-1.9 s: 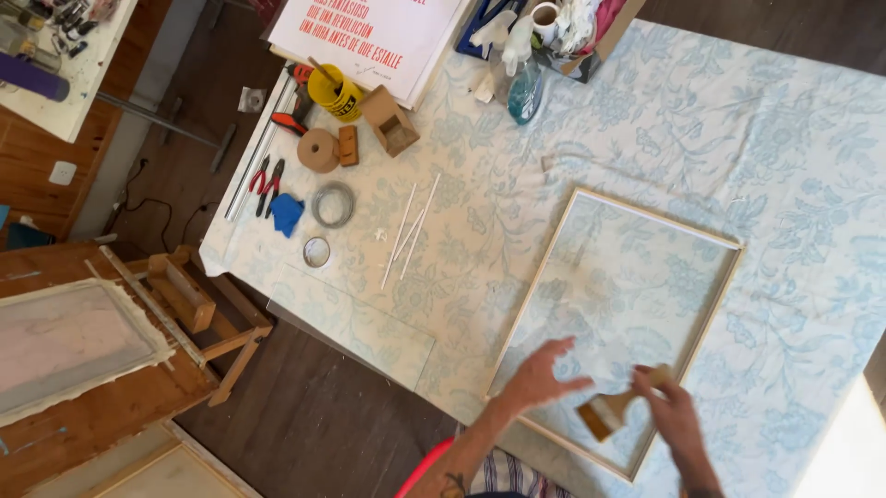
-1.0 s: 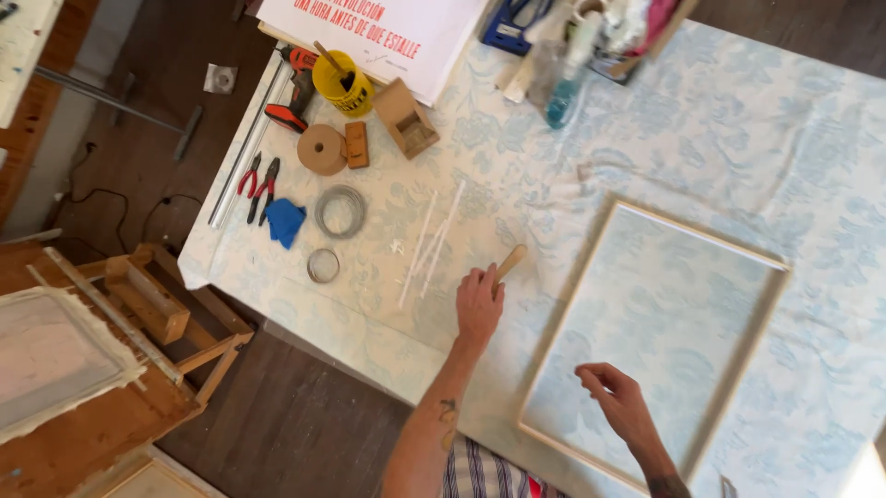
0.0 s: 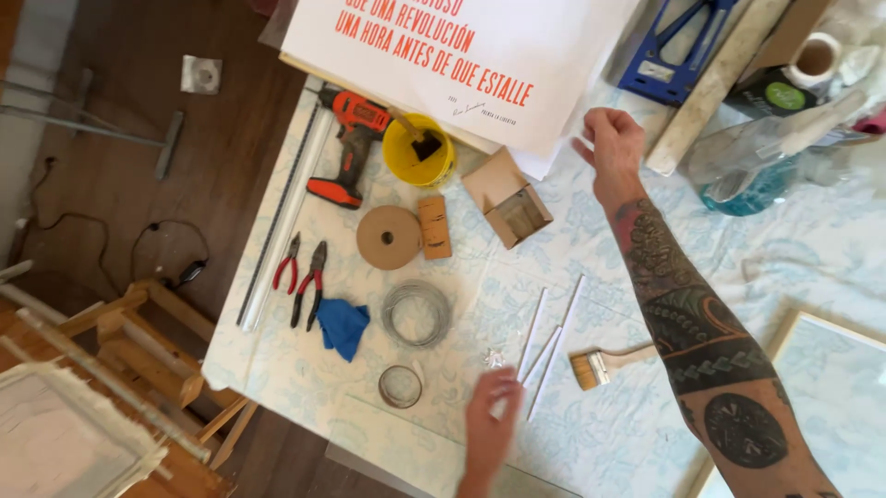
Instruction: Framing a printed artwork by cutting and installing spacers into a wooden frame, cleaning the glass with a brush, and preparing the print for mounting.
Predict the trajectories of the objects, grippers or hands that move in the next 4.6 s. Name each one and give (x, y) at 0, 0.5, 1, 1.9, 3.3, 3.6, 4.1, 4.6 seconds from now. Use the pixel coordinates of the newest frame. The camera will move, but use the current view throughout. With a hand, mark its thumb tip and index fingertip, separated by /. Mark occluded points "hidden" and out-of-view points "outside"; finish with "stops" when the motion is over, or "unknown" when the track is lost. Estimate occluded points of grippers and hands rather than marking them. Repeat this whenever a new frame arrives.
red-lettered print in clear plastic sleeve: (443, 48) (460, 28) (627, 35) (871, 397) hidden outside outside outside
left hand: (519, 388)/(517, 379) (477, 314)/(480, 294) (457, 163)/(508, 118) (743, 477)/(719, 408) unknown
right hand: (589, 115)/(592, 117) (583, 91)/(599, 59) (867, 232)/outside outside outside unknown

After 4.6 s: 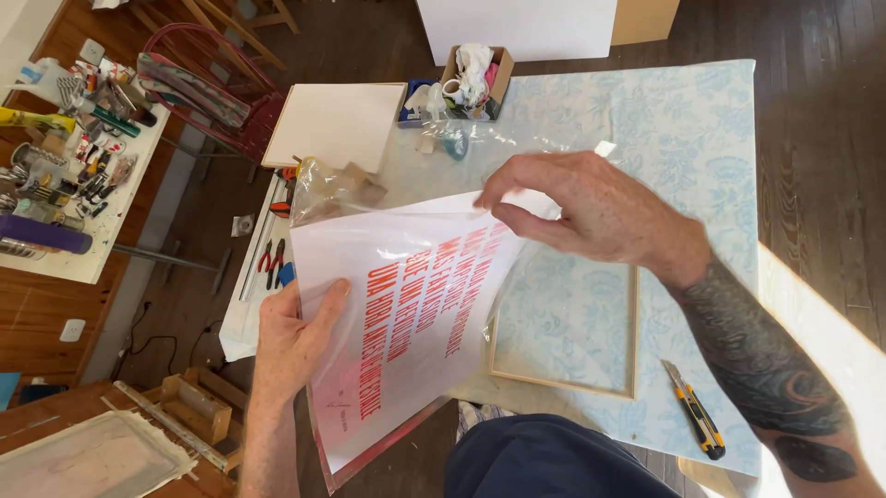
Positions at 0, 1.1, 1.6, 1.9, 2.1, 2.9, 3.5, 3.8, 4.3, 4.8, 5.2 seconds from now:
red-lettered print in clear plastic sleeve: (413, 307) (417, 275) (466, 339) (563, 341) (587, 344) (447, 313) (443, 299) (448, 306) (368, 262) (297, 246) (255, 180)
left hand: (341, 288)/(351, 285) (396, 299)/(412, 279) (415, 393)/(439, 369) (428, 352)/(450, 322) (435, 346)/(451, 317) (387, 294)/(385, 301) (364, 289)/(365, 272) (369, 288)/(379, 276) (181, 255)/(170, 241) (99, 283)/(102, 265) (93, 211)/(110, 199)
right hand: (498, 211)/(484, 206) (451, 229)/(438, 213) (500, 268)/(487, 267) (543, 294)/(524, 281) (543, 290)/(526, 278) (519, 245)/(521, 247) (534, 222)/(530, 227) (689, 129)/(669, 123) (537, 321)/(530, 307) (496, 243)/(495, 229) (347, 236)/(351, 223)

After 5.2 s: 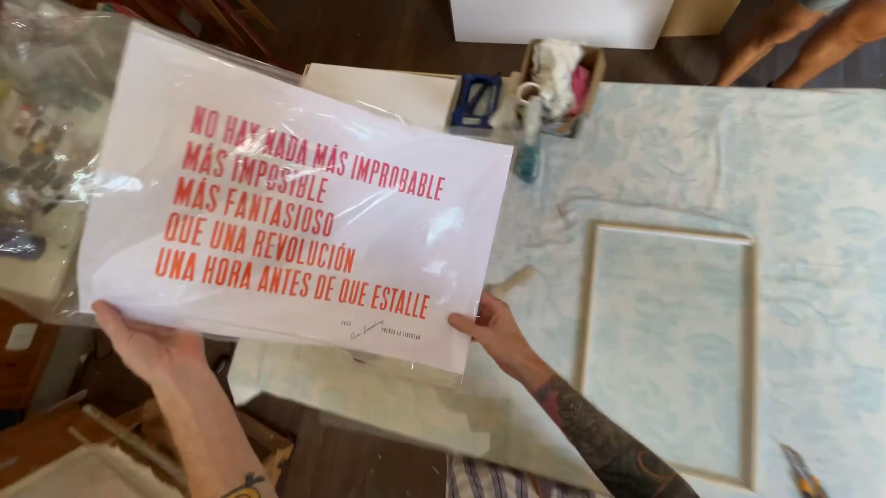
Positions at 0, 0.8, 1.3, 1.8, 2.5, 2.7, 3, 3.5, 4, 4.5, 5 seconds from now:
red-lettered print in clear plastic sleeve: (291, 208) (375, 93) (377, 118) stops
wooden picture frame with glass: (667, 349) (667, 349) (667, 349) (667, 349) (667, 349) (667, 349) (667, 349) (674, 340) (760, 313) outside outside
left hand: (98, 304)/(116, 272) (239, 137)/(237, 144) (299, 222)/(300, 216) (411, 273)/(423, 283) (669, 258)/(652, 231) (675, 253)/(666, 223) (680, 257)/(665, 235) (662, 254)/(653, 236) (692, 214)/(671, 201) (734, 157)/(707, 153) (738, 149)/(715, 150)
right hand: (450, 318)/(448, 294) (422, 118)/(431, 109) (432, 164)/(446, 150) (517, 392)/(503, 414) (700, 464)/(684, 463) (701, 462)/(689, 459) (696, 457)/(686, 458) (707, 448)/(702, 460) (877, 451)/(867, 458) outside outside

